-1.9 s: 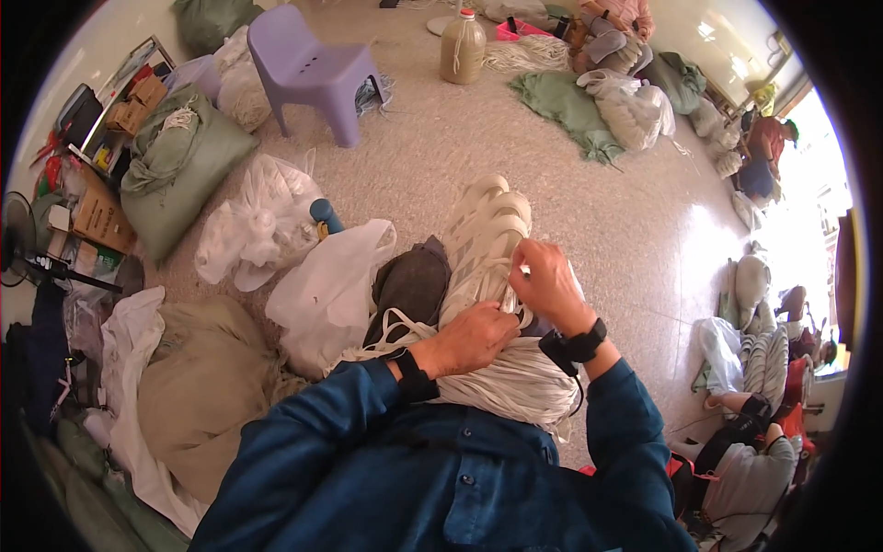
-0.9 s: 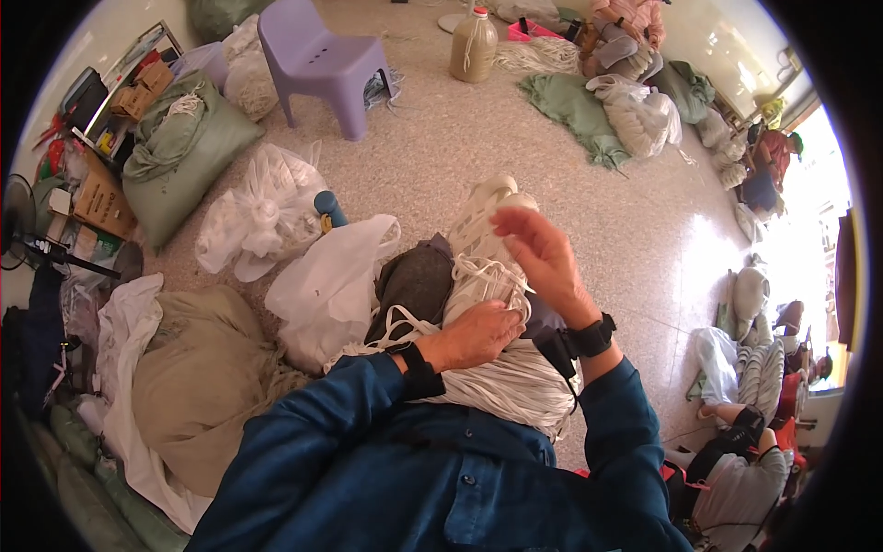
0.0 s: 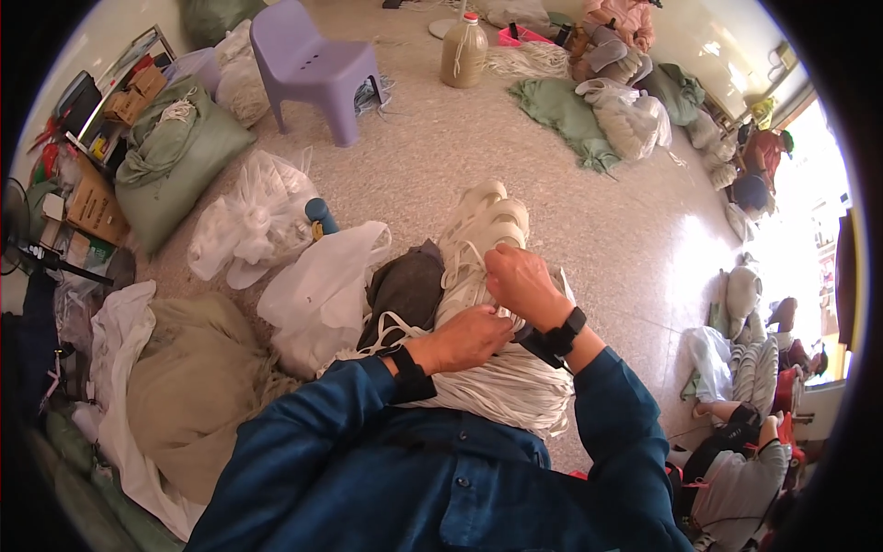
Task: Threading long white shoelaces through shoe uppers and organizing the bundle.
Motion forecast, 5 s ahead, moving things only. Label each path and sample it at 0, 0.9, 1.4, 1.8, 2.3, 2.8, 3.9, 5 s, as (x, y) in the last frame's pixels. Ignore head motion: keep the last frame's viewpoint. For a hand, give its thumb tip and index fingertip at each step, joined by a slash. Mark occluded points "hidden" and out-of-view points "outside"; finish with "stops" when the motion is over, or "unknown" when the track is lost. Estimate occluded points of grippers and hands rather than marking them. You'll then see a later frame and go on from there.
long white shoelace: (483, 280) (507, 396) (515, 311) (529, 345) (498, 318) (508, 342) (497, 344) (481, 316)
left hand: (510, 339)/(502, 336) (543, 533)/(514, 551) (520, 375)/(506, 370) (518, 365)/(505, 359) (535, 377)/(516, 393) (529, 413)/(510, 418) (507, 398)/(488, 424) (455, 328)/(452, 319)
right hand: (489, 270)/(495, 268) (502, 252)/(493, 249) (525, 369)/(512, 346) (630, 339)/(622, 340) (516, 271)/(500, 261) (543, 285)/(529, 273) (495, 248)/(507, 220) (489, 349)/(504, 305)

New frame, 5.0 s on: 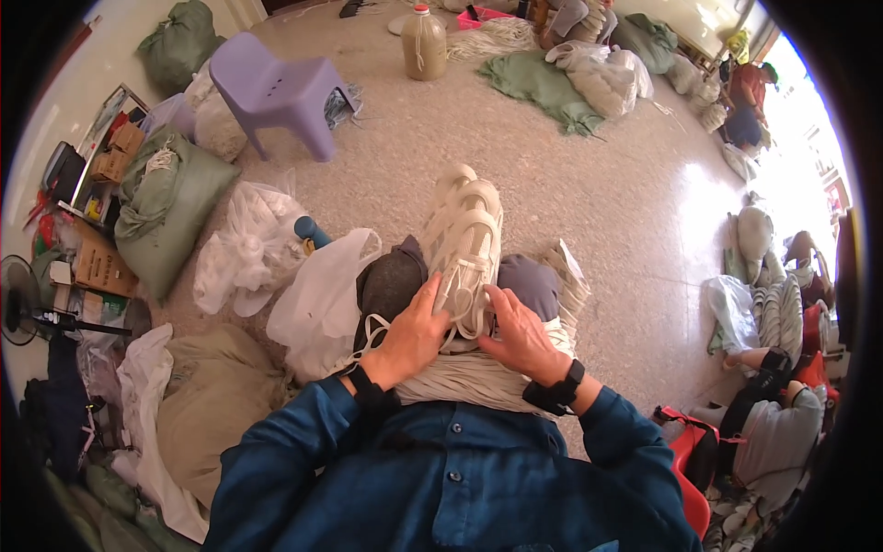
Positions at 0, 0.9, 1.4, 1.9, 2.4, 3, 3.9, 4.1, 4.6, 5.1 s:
long white shoelace: (466, 304) (475, 342) (463, 334) (464, 324) (455, 281) (463, 280) (452, 278) (451, 271) (462, 273) (464, 265)
left hand: (443, 320)/(439, 311) (487, 390)/(473, 398) (504, 407)/(484, 402) (505, 399)/(484, 392) (445, 283)/(443, 274) (426, 271)/(435, 267) (332, 270)/(334, 289) (295, 258)/(296, 280) (404, 304)/(395, 274) (441, 269)/(442, 262)
right hand: (480, 335)/(487, 288) (499, 287)/(486, 277) (468, 295)/(455, 289) (463, 270)/(448, 280) (461, 289)/(458, 283) (508, 295)/(503, 298) (602, 319)/(602, 339) (650, 304)/(647, 328) (560, 300)/(563, 288) (473, 287)/(490, 270)

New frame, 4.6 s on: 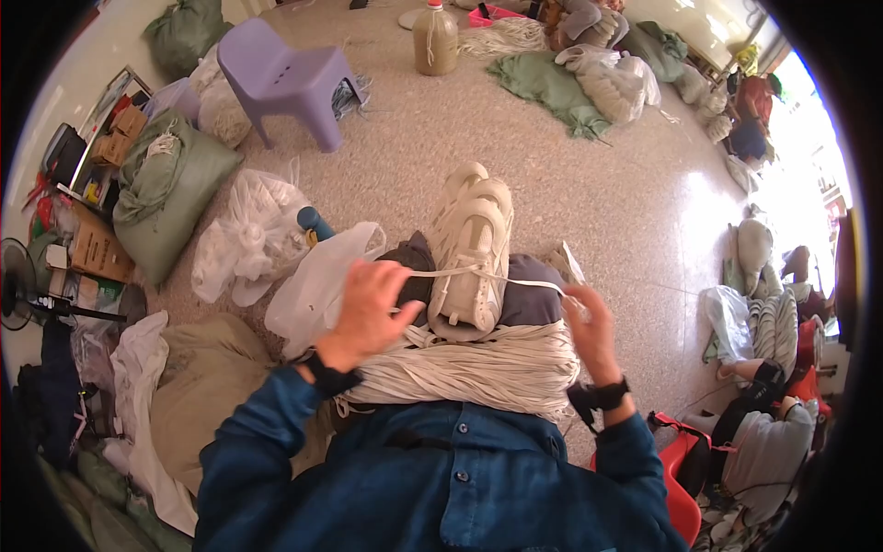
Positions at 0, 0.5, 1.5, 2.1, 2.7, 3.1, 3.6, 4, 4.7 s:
long white shoelace: (472, 272) (474, 264) (467, 267) (462, 269) (434, 272) (437, 271) (441, 268) (438, 248) (442, 246)
left hand: (412, 301)/(404, 270) (451, 267)/(451, 259) (211, 301)/(213, 303) (273, 297)/(278, 301) (418, 316)/(429, 320) (425, 304)/(434, 309) (440, 273)/(440, 274) (453, 250)/(454, 248) (454, 250)/(453, 250)
right hand: (567, 304)/(571, 291) (482, 286)/(500, 270) (724, 355)/(716, 363) (644, 336)/(643, 334) (510, 273)/(511, 269) (510, 268)/(512, 265) (502, 272)/(502, 268) stops

